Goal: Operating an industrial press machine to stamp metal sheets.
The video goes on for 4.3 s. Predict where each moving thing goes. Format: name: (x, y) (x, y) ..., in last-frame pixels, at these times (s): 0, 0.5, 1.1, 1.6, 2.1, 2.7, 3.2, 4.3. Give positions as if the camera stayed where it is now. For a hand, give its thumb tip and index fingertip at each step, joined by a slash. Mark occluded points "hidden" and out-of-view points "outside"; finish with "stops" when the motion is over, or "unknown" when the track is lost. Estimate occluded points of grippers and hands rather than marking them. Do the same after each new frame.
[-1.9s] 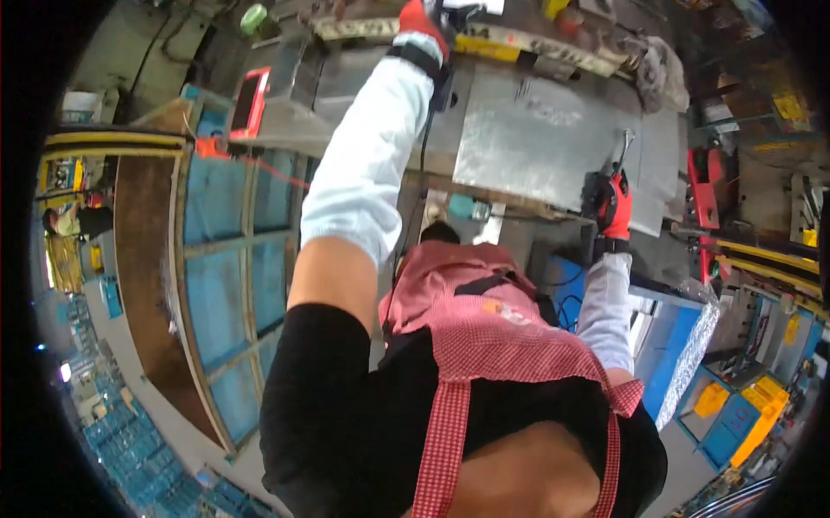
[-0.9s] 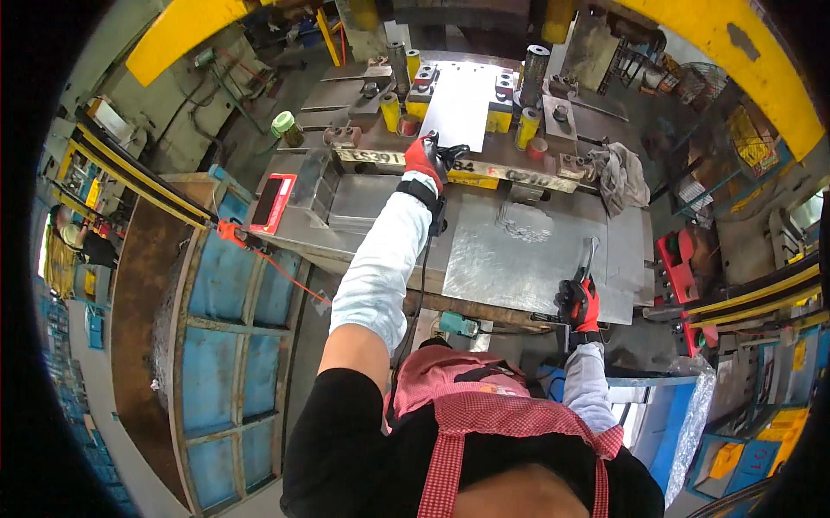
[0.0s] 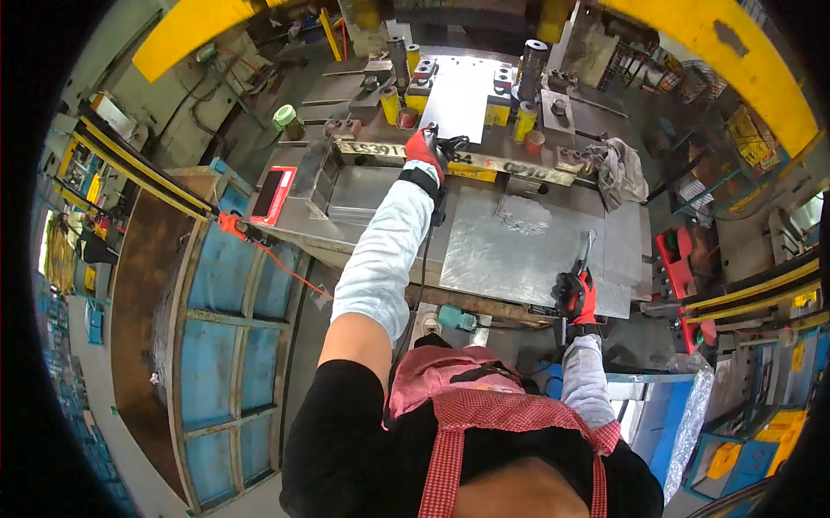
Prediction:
metal magnetic pickup tool: (585, 259) (545, 191) (532, 131) (546, 239) (572, 254) stops
small stamped metal piece: hidden hidden (503, 84) (519, 207) hidden hidden hidden hidden
left hand: (430, 121)/(442, 122) (433, 126)/(448, 130) (433, 131)/(449, 133) (438, 123)/(451, 125) (436, 100)/(453, 98) (411, 261)/(405, 241) (410, 257)/(404, 239) (409, 257)/(403, 234)
right hand: (574, 275)/(574, 276) (539, 226)/(541, 205) (532, 172)/(533, 147) (546, 266)/(542, 262) (564, 281)/(558, 280) (561, 275)/(558, 273) stops

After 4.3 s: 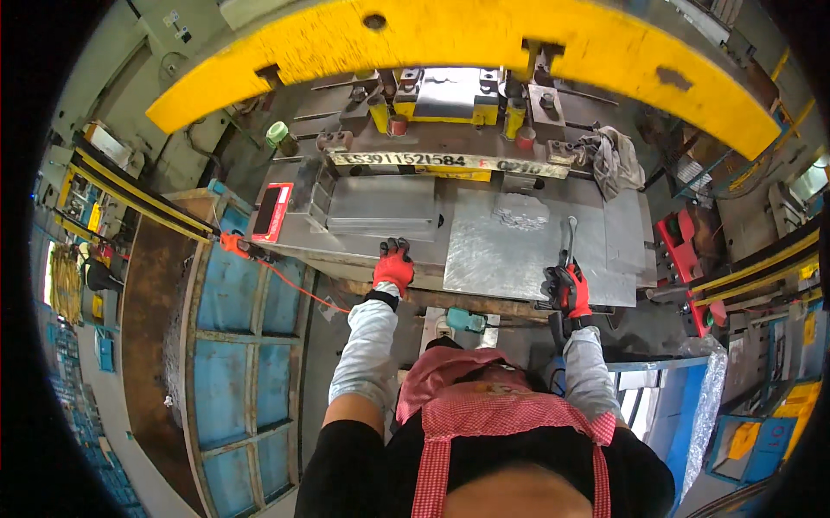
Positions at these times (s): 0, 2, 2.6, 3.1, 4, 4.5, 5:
metal magnetic pickup tool: (571, 246) (540, 199) (488, 124) (470, 92) (583, 249) stops
rectangular metal sheet: (446, 93) (407, 174) (456, 129) (444, 105) (446, 103) stops
left hand: (411, 263)/(403, 241) (371, 142)/(376, 128) (377, 132)/(406, 135) (427, 137)/(452, 137) (421, 130)/(443, 133) stops
right hand: (562, 267)/(563, 268) (546, 249)/(552, 210) (505, 149)/(500, 142) (481, 109)/(479, 103) (577, 263)/(569, 265) stops

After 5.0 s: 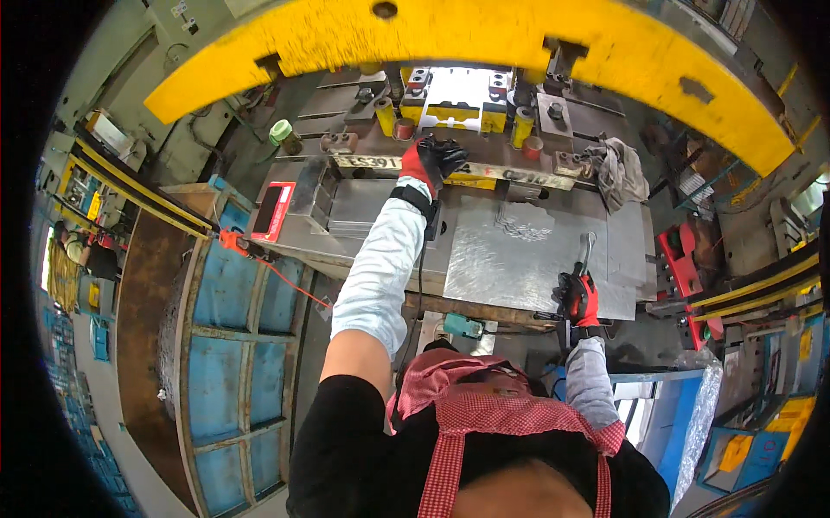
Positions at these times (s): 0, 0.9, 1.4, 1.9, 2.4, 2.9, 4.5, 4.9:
metal magnetic pickup tool: (587, 260) (585, 259) (472, 93) (559, 223) (574, 256) (574, 250) stops
rectangular metal sheet: (454, 104) (453, 110) (449, 107) (399, 177) (299, 323) (167, 331) hidden hidden
left hand: (427, 134)/(450, 139) (428, 136)/(450, 141) (433, 140)/(453, 147) (370, 234)/(380, 218) (303, 378)/(305, 370) (247, 278)/(250, 272) (371, 258)/(371, 253) (373, 258)/(371, 254)
right hand: (577, 275)/(571, 277) (570, 279)/(570, 271) (475, 113)/(471, 114) (561, 251)/(560, 229) (570, 274)/(564, 266) stops

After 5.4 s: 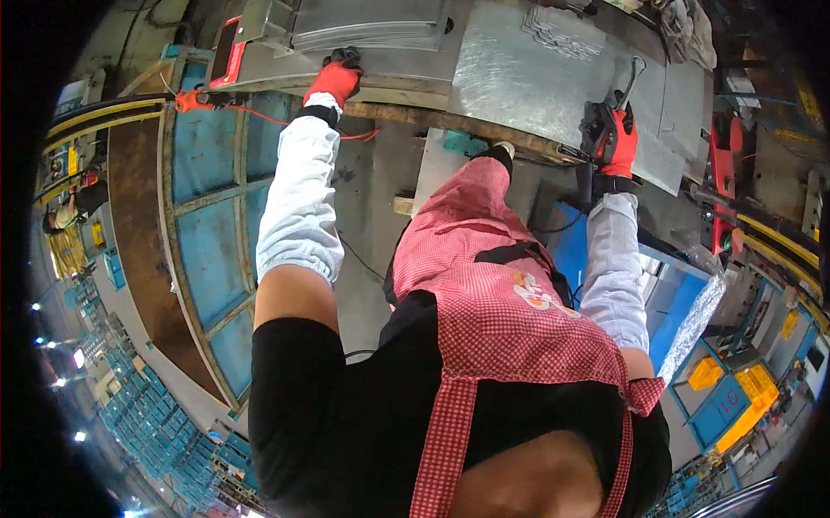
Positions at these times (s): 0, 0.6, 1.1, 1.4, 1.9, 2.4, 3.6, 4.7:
metal magnetic pickup tool: (629, 89) (629, 89) (630, 91) (652, 105) outside outside (453, 15) outside
left hand: (356, 68)/(357, 59) (356, 68)/(351, 61) (363, 74)/(363, 69) (368, 76)/(360, 58) (367, 80)/(355, 57) (367, 32)/(399, 25) (396, 62)/(414, 62) (376, 62)/(403, 57)
right hand: (606, 109)/(611, 97) (610, 110)/(607, 104) (609, 114)/(609, 103) (618, 130)/(641, 113) (479, 41)/(485, 7) (483, 15)/outside (471, 50)/(474, 27) (474, 36)/(475, 18)

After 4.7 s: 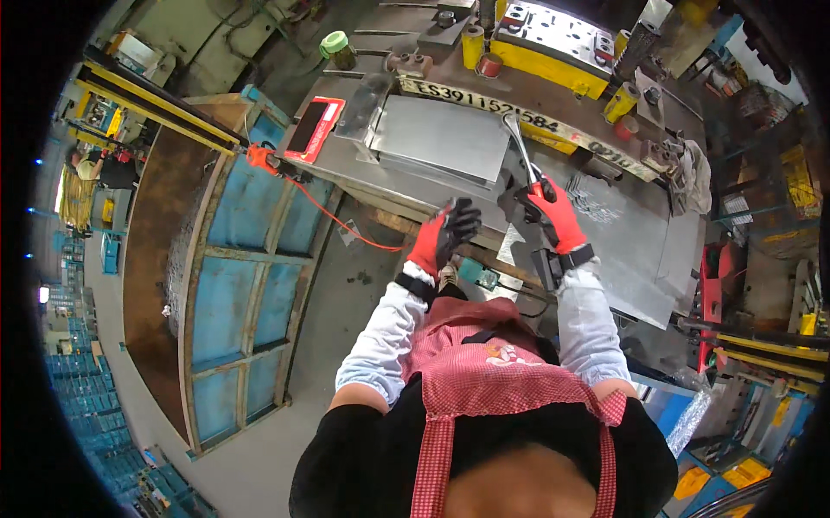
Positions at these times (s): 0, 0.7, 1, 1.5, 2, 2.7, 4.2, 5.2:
metal magnetic pickup tool: (524, 155) (587, 221) (594, 164) (586, 149) (588, 148) (630, 248) (629, 248) (651, 187)
rectangular metal sheet: (441, 137) (534, 100) (556, 71) (558, 68) (555, 64) (551, 60) (546, 77) (552, 62)
left hand: (451, 203)/(471, 202) (501, 137)/(509, 126) (534, 78)/(535, 87) (528, 68)/(533, 76) (532, 89)/(551, 100) (529, 79)/(541, 82) (529, 83)/(543, 83) (527, 79)/(548, 93)
right hand: (530, 197)/(532, 179) (579, 282)/(584, 242) (590, 216)/(588, 188) (581, 196)/(586, 168) (584, 194)/(584, 176) (614, 262)/(614, 263) (615, 260)/(609, 270) (627, 210)/(638, 192)

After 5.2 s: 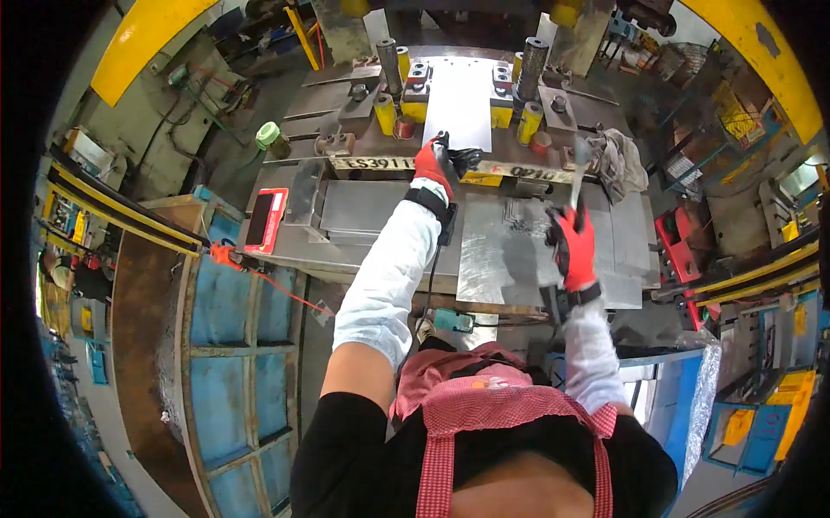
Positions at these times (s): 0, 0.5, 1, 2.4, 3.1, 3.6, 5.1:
metal magnetic pickup tool: (576, 188) (514, 92) (555, 238) (584, 255) (583, 257) (583, 257) (560, 237)
rectangular metal sheet: (459, 106) (460, 108) (460, 107) (456, 88) stops
small stamped metal piece: hidden (479, 51) (530, 208) hidden hidden hidden hidden
left hand: (440, 131)/(461, 136) (443, 134)/(459, 135) (445, 129)/(460, 130) (406, 276)/(398, 254) (407, 274)/(399, 256) (405, 272)/(397, 251) (453, 115)/(466, 113)
right hand: (559, 217)/(566, 197) (517, 128)/(514, 121) (555, 262)/(552, 260) (574, 277)/(572, 275) (572, 278)/(571, 276) (572, 278)/(573, 271) (558, 269)/(561, 246)

